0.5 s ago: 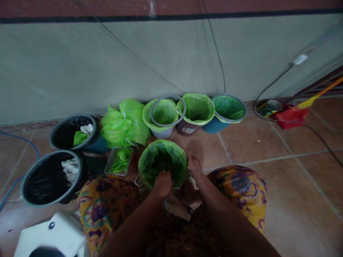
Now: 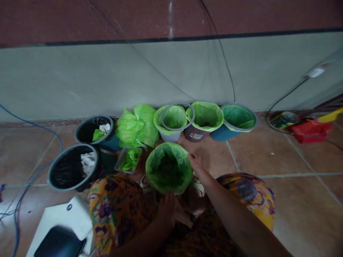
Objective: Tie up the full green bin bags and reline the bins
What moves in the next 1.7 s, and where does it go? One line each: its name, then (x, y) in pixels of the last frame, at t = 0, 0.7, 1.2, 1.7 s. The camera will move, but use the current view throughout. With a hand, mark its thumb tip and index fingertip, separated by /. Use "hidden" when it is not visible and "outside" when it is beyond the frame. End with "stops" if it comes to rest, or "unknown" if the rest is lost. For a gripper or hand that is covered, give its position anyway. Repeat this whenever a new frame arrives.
left hand: (172, 208)/(176, 199) (157, 146)/(156, 144) (153, 154)/(155, 154) (163, 143)/(163, 145)
right hand: (188, 154)/(187, 156) (180, 147)/(181, 144) (181, 152)/(180, 153) (177, 143)/(175, 143)

